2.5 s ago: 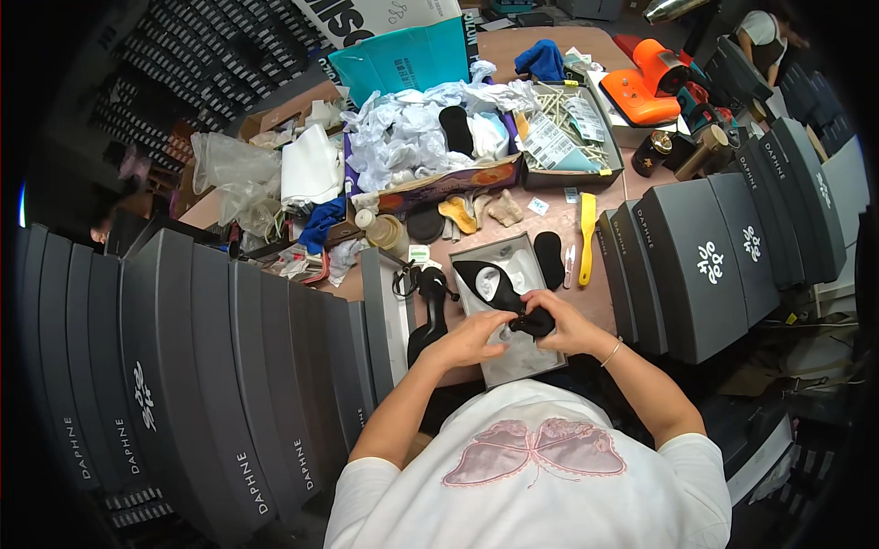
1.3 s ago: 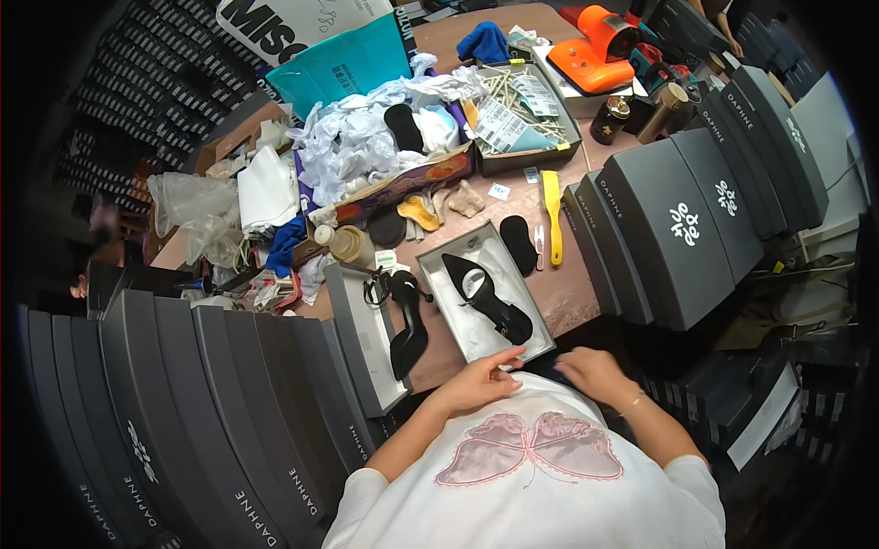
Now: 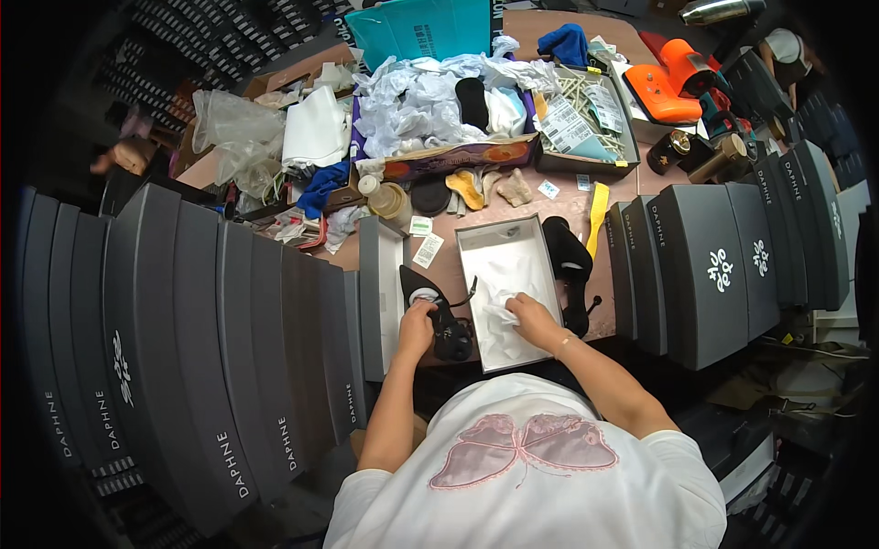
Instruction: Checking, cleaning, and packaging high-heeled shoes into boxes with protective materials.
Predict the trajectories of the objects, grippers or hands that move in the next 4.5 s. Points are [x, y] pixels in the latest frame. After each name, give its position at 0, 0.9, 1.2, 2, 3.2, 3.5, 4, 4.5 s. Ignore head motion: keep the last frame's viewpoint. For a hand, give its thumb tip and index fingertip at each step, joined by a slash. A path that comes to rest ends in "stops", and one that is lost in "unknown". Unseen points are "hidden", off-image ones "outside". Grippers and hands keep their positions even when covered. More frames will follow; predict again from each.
black high-heeled shoe: [438, 314] [398, 303] stops
open gray shoe box: [510, 292] [511, 296] [513, 296] [508, 293] [508, 293] [512, 291] [532, 281] [545, 294]
white shoe dust bag: [503, 299] [602, 211] stops
translucent white lining sheet: hidden [505, 286] [505, 286] [445, 291] [517, 288] [517, 293] [537, 285] [551, 301]
left hand: [427, 315]/[433, 304] [511, 334]/[511, 321] [519, 332]/[517, 328] [439, 329]/[414, 311] [525, 341]/[532, 324] [492, 328]/[475, 322] [473, 286]/[463, 290] [491, 313]/[521, 308]
right hand: [516, 320]/[514, 304] [517, 293]/[514, 284] [630, 385]/[633, 373] [524, 305]/[519, 285] [515, 317]/[510, 297] [513, 327]/[499, 290] [574, 294]/[594, 245] [577, 300]/[590, 255]

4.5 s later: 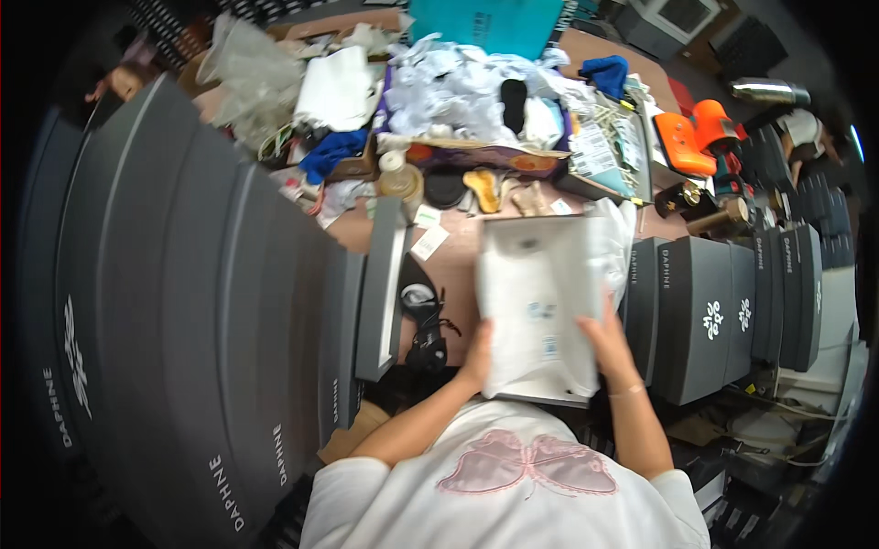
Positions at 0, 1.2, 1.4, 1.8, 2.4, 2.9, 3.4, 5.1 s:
open gray shoe box: [538, 309] [506, 282] stops
translucent white lining sheet: [540, 316] [506, 293] stops
white barcode tag: [430, 242] [425, 249] [431, 250] [514, 283] stops
white toe insert: [418, 295] [418, 303] [418, 300] [419, 303] [418, 316] [421, 315] [423, 315] [417, 301]
left hand: [488, 320]/[515, 319] [432, 322]/[431, 324] [431, 321]/[430, 323] [433, 323]/[433, 324] [430, 333]/[429, 333] [432, 333]/[432, 335] [435, 332]/[434, 333] [430, 315]/[432, 319]
right hand: [580, 322]/[596, 281] [430, 247]/[432, 244] [434, 241]/[435, 238] [477, 210]/[468, 198] [410, 107]/[414, 109] [434, 97]/[435, 95] [417, 108]/[407, 104] [440, 106]/[454, 100]

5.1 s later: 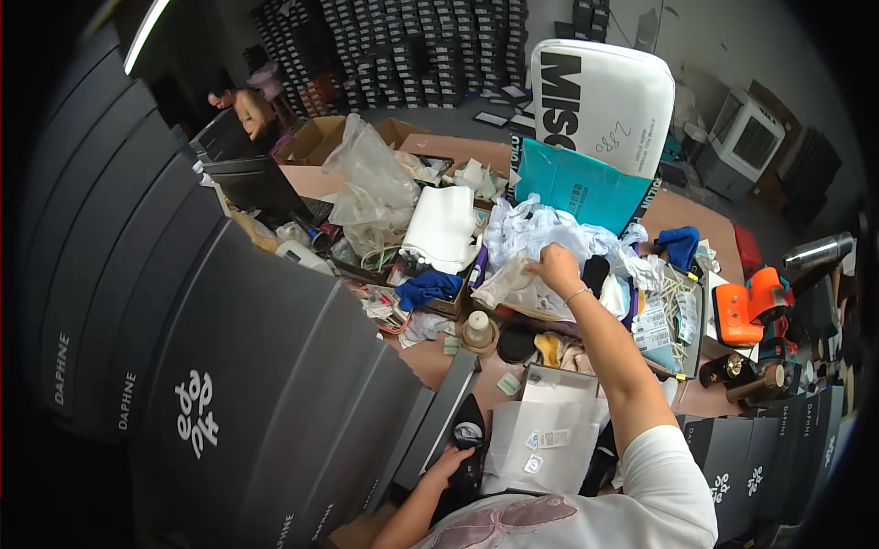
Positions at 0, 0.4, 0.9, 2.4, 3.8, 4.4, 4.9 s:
black high-heeled shoe: [466, 450] [472, 465] [496, 456] [519, 474] [520, 474] [522, 478] [500, 477]
crumpled white paper wad: hidden [574, 257] [575, 377] [553, 418] stops
white toe insert: [467, 432] [474, 448] [495, 433] [517, 479] [508, 486] [523, 460] [496, 461]
left hand: [475, 447]/[474, 450] [476, 469]/[484, 473] [503, 473]/[505, 464] [500, 463]/[528, 465] [490, 462]/[527, 472] [504, 468]/[526, 472] [485, 470]/[508, 472]
right hand: [532, 268]/[545, 264] [565, 258]/[572, 258] [577, 375]/[578, 371] [534, 495]/[532, 487] [517, 502]/[513, 490] [529, 477]/[527, 469] [507, 480]/[508, 473]

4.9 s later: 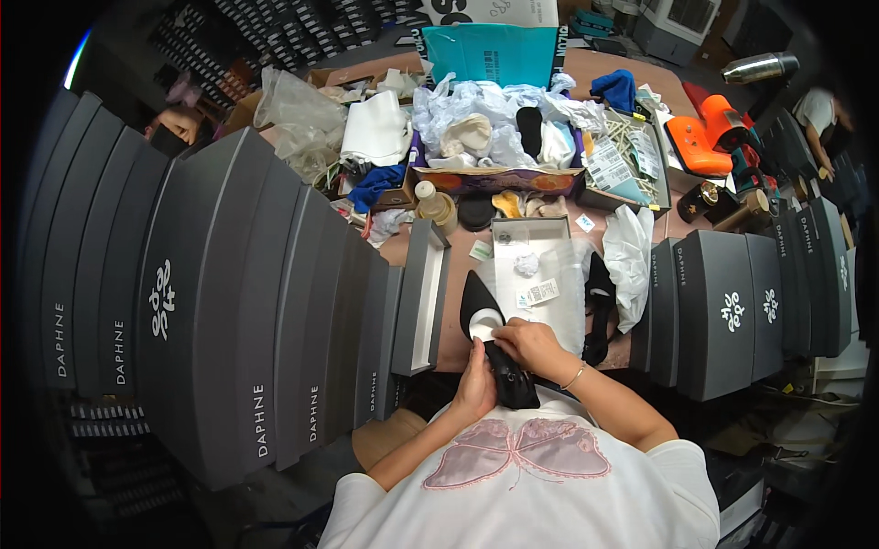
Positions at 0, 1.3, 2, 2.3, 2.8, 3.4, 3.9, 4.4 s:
black high-heeled shoe: [496, 343] [476, 327] [503, 334] [506, 330] [495, 322] [495, 322] [499, 330] [502, 343]
crumpled white paper wad: [526, 265] [524, 270] [528, 280] [529, 284] [532, 291] [526, 291] [502, 318] [506, 317]
white toe insert: [485, 325] [460, 309] [482, 306] [487, 308] [486, 298] [488, 299] [491, 301] [500, 309]
left hand: [477, 337]/[504, 337] [474, 314]/[490, 319] [502, 309]/[507, 316] [515, 313]/[504, 295] [500, 312]/[489, 292] [480, 300]/[461, 286] [485, 304]/[471, 280] [494, 317]/[499, 302]
right hand: [503, 343]/[501, 336] [529, 280]/[522, 265] [502, 307]/[501, 302] [503, 306]/[498, 299] [528, 264]/[528, 254] [527, 297]/[526, 279] [509, 324]/[515, 309] [511, 311]/[524, 286]

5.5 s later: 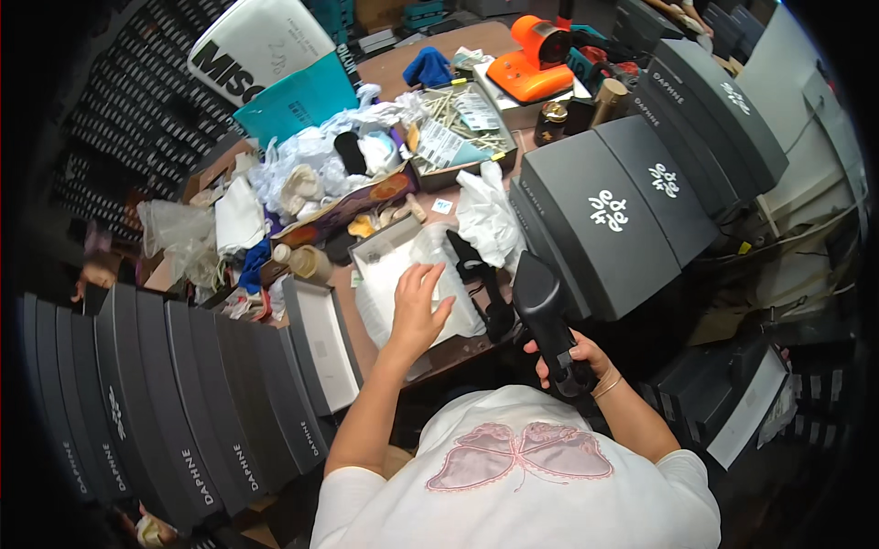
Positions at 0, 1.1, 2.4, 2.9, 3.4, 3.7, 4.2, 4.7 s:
black high-heeled shoe: [548, 323] [512, 327] [443, 380] [442, 345] [441, 315] [425, 307] hidden hidden
white shoe dust bag: [489, 215] [407, 305] [397, 325] [408, 322] [440, 317] [417, 304] [650, 193] [646, 215]
left hand: [454, 298]/[445, 263] [364, 265]/[339, 248] [387, 381]/[389, 367] [424, 402]/[433, 391] [460, 381]/[467, 365] [461, 367]/[463, 352] [475, 258]/[466, 230] [483, 179]/[483, 174]
right hand: [573, 352]/[531, 338] [548, 351]/[507, 332] [429, 369]/[418, 352] [419, 354]/[409, 331] [429, 321]/[416, 309] [411, 306]/[402, 298] [639, 224]/[635, 196] [581, 348]/[569, 317]

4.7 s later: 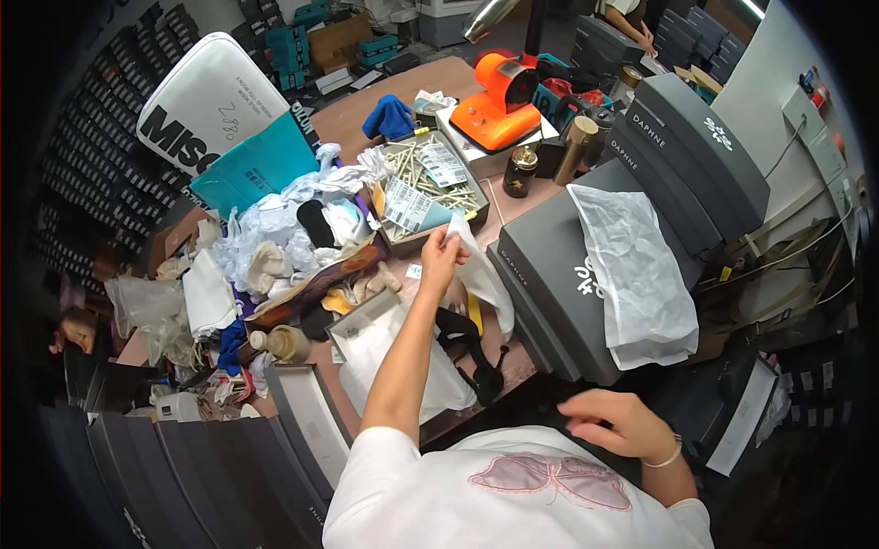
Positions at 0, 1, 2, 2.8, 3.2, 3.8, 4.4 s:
black high-heeled shoe: [470, 349] [470, 349] [500, 340] [474, 466] [497, 462] [449, 441] [438, 409]
white shoe dust bag: [481, 272] [412, 400] [372, 415] [416, 431] [430, 468] [432, 439] [430, 385]
left hand: [462, 242]/[462, 236] [385, 432]/[384, 416] [368, 406]/[359, 399] [406, 455]/[400, 443] [439, 447]/[428, 435] [481, 472]/[489, 468] [431, 448]/[411, 417]
right hand: [579, 421]/[566, 393] [469, 437]/[456, 401] [511, 381]/[508, 347] [483, 448]/[457, 428] [521, 427]/[478, 432] [471, 439]/[445, 418] [438, 412]/[425, 379]

